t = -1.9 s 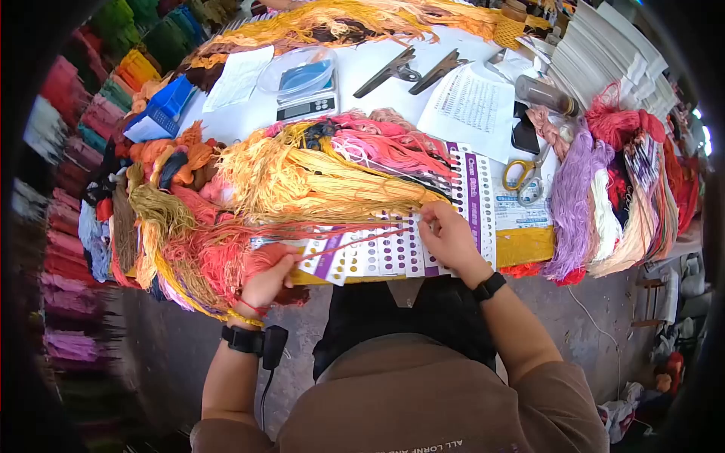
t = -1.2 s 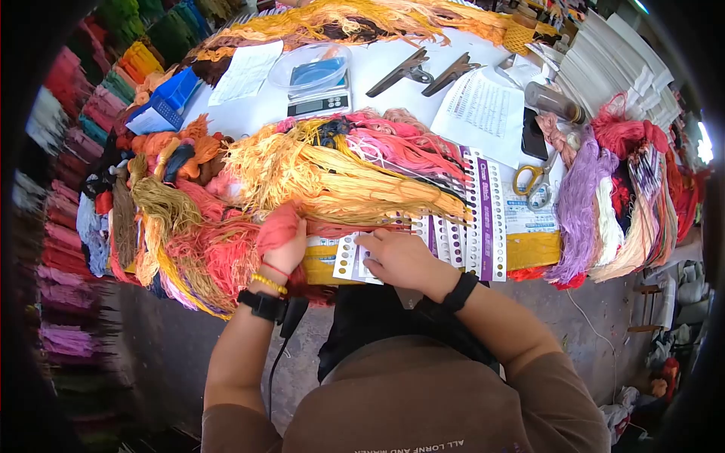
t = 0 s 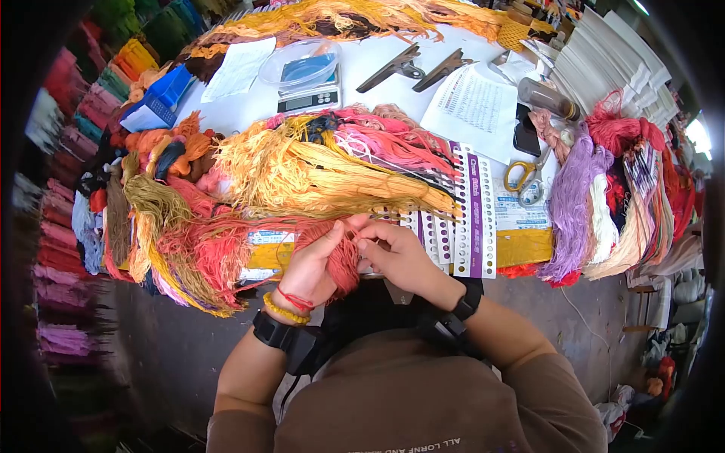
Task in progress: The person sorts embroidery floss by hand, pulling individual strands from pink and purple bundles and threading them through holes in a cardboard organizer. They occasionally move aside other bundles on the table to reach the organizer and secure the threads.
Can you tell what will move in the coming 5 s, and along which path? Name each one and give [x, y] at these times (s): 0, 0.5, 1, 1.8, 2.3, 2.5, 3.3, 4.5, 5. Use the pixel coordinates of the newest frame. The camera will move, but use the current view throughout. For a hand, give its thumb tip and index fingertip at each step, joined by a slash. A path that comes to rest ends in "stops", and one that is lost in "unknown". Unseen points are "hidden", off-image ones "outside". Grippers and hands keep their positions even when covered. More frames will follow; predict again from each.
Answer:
coral-red floss bundle: [340, 251] [332, 242] [246, 285] [388, 220] [388, 218] [386, 218] [381, 220] [360, 251] [347, 243]
white and purple floss organizer card: [431, 232] [431, 232] [431, 232] [442, 240] [439, 240] [438, 241] [436, 243] [444, 245] [444, 245]
coral floss strand: hidden hidden [627, 189] [519, 202] [520, 204] [519, 206] [509, 212] hidden hidden
left hand: [335, 222]/[365, 219] [350, 232]/[362, 226] [194, 242]/[202, 239] [431, 225]/[424, 242] [426, 222]/[431, 235] [424, 221]/[427, 238] [418, 221]/[422, 228] [362, 220]/[396, 223] [369, 236]/[381, 224]
right hand: [359, 245]/[358, 247] [370, 241]/[371, 245] [664, 194]/[662, 196] [445, 216]/[444, 217] [438, 221]/[439, 218] [436, 222]/[440, 219] [443, 225]/[446, 217] [380, 251]/[379, 249] [386, 251]/[386, 251]

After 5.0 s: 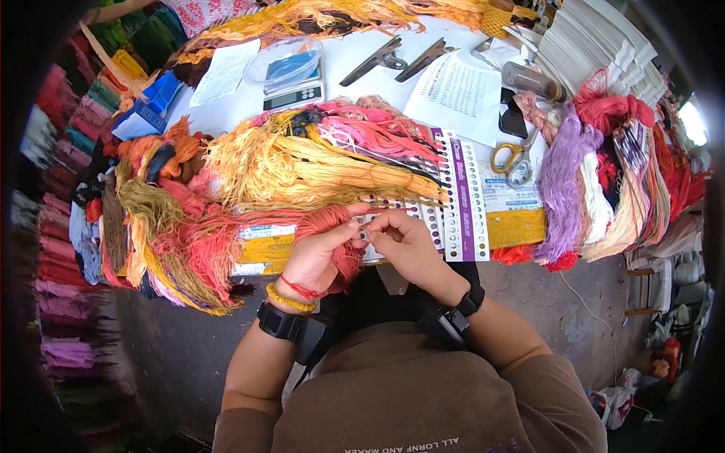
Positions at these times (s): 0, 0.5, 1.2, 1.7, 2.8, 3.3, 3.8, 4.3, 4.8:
coral-red floss bundle: [331, 229] [274, 266] [390, 217] [388, 206] [376, 205] [392, 217] [287, 252] [309, 237] [347, 231]
white and purple floss organizer card: [428, 224] [428, 224] [449, 225] [448, 221] [440, 223] [439, 225] [438, 224] [444, 219] [444, 219]
coral floss strand: hidden [438, 232] [503, 197] [503, 196] [506, 203] [500, 205] [369, 210] [367, 210] hidden
left hand: [352, 220]/[364, 209] [233, 230]/[244, 233] [417, 202]/[423, 214] [428, 211]/[428, 221] [413, 204]/[418, 207] [417, 194]/[431, 198] [264, 198]/[257, 212] [310, 205]/[334, 203] [358, 213]/[380, 211]
right hand: [370, 235]/[371, 236] [512, 189]/[507, 192] [440, 204]/[438, 205] [444, 195]/[443, 194] [441, 211]/[443, 207] [441, 211]/[441, 206] [434, 217]/[437, 208] [398, 221]/[398, 214] [376, 241]/[376, 237]

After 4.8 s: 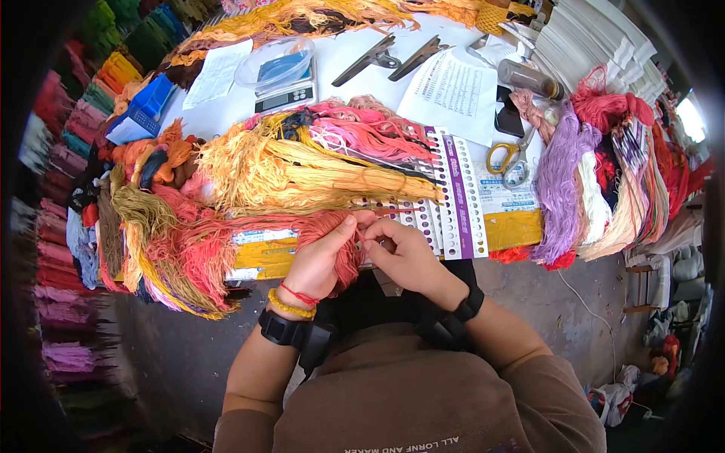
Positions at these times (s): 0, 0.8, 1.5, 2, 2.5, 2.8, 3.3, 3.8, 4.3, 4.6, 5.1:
left hand: [348, 219]/[371, 217] [363, 235]/[367, 211] [361, 237]/[362, 212] [363, 242]/[365, 217] [361, 245]/[366, 226] [362, 246]/[366, 230] [363, 253]/[368, 239] [362, 253]/[367, 241] [353, 249]/[361, 237] [352, 253]/[363, 234] [352, 245]/[359, 234]

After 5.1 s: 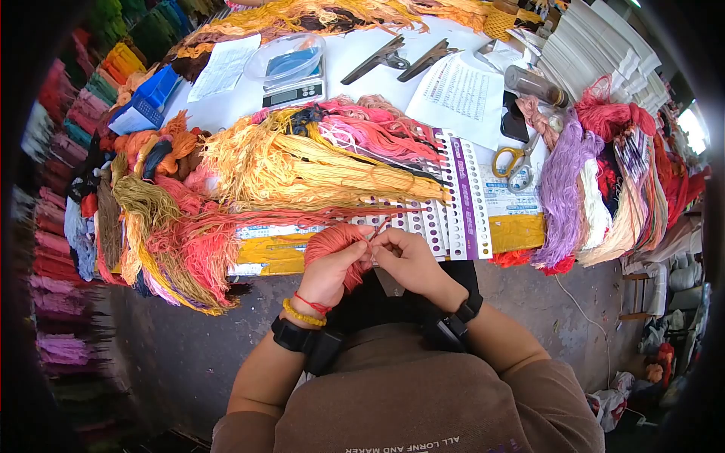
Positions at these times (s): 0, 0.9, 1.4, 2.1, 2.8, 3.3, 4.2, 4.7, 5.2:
coral-red floss bundle: [339, 242] [198, 292] [388, 201] [393, 207] [403, 212] [406, 208] [409, 208] [406, 207] [402, 205]
coral floss strand: hidden [395, 238] [435, 214] [436, 215] [462, 200] [491, 201] [539, 204] stops
left hand: [362, 243]/[368, 231] [150, 247]/[157, 247] [424, 200]/[426, 194] [425, 206]/[422, 208] [438, 214]/[440, 216] [443, 207]/[443, 217] [450, 217]/[449, 214] [444, 211]/[447, 215] [439, 204]/[439, 215]
right hand: [374, 249]/[373, 252] [683, 201]/[680, 198] [449, 214]/[454, 203] [455, 224]/[457, 215] [492, 186]/[489, 185] [454, 210]/[455, 203] [458, 205]/[458, 200] [454, 211]/[460, 203] [458, 211]/[461, 202]

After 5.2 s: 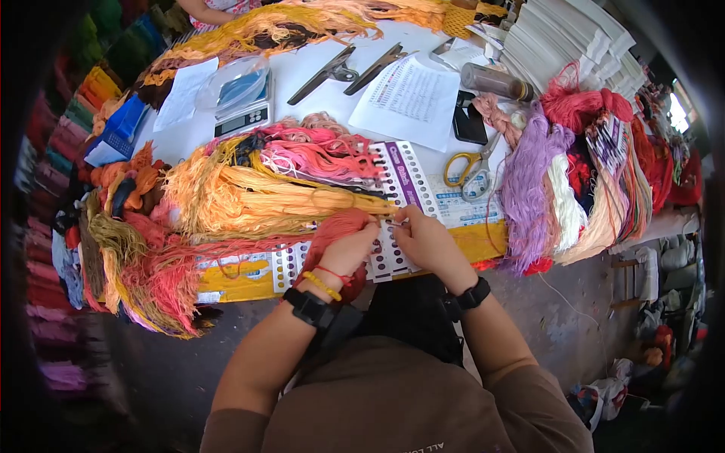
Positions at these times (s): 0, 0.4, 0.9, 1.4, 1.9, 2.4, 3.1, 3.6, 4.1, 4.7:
coral-red floss bundle: [340, 229] [338, 245] [287, 289] [184, 306] [283, 293] [283, 291] [277, 307] [170, 310] [361, 260] [365, 228]
white and purple floss organizer card: [391, 243] [393, 237] [410, 212] [407, 208] [411, 208] [411, 208] [411, 208] [411, 208] [411, 208] [407, 200]
coral floss strand: [489, 215] [489, 216] [355, 229] [292, 247] hidden hidden hidden hidden hidden hidden
coral floss strand: hidden hidden hidden hidden hidden hidden [332, 299] [659, 245] [407, 221] [403, 210]
left hand: [378, 224]/[381, 235] [355, 217]/[374, 215] [275, 227]/[276, 243] [132, 245]/[149, 241] [271, 259]/[313, 256] [297, 279]/[315, 265] [304, 297]/[309, 310] [145, 289]/[151, 288] [377, 224]/[392, 225] [406, 222]/[410, 223]
right hand: [399, 229]/[404, 220] [400, 229]/[404, 225] [387, 243]/[394, 218] [382, 240]/[386, 226] [319, 282]/[319, 282] [320, 294]/[318, 292] [347, 281]/[346, 284] [680, 242]/[673, 246] [426, 221]/[424, 217] [414, 215]/[416, 214]

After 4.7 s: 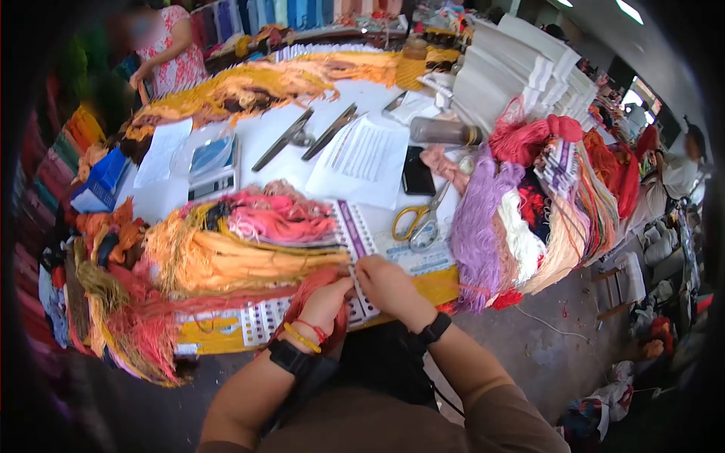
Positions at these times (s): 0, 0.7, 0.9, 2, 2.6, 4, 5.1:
coral-red floss bundle: [317, 285] [319, 280] [303, 288] [291, 309] [139, 367] [181, 388] [132, 369]
white and purple floss organizer card: [356, 258] [355, 254] [353, 258] [359, 259] [341, 273] [271, 322] [271, 322]
coral floss strand: [350, 267] [349, 268] [348, 277] [334, 280] [224, 316] hidden hidden
left hand: [353, 278]/[358, 279] [346, 272]/[350, 283] [334, 281]/[336, 284] [293, 274]/[307, 281] [80, 336]/[86, 331] [184, 376]/[191, 378] [92, 343]/[111, 315]
right hand: [361, 272]/[363, 270] [357, 275]/[359, 270] [358, 280]/[360, 273] [353, 291]/[363, 267] [342, 304]/[347, 287] [210, 274]/[197, 242] [165, 409]/[170, 395]

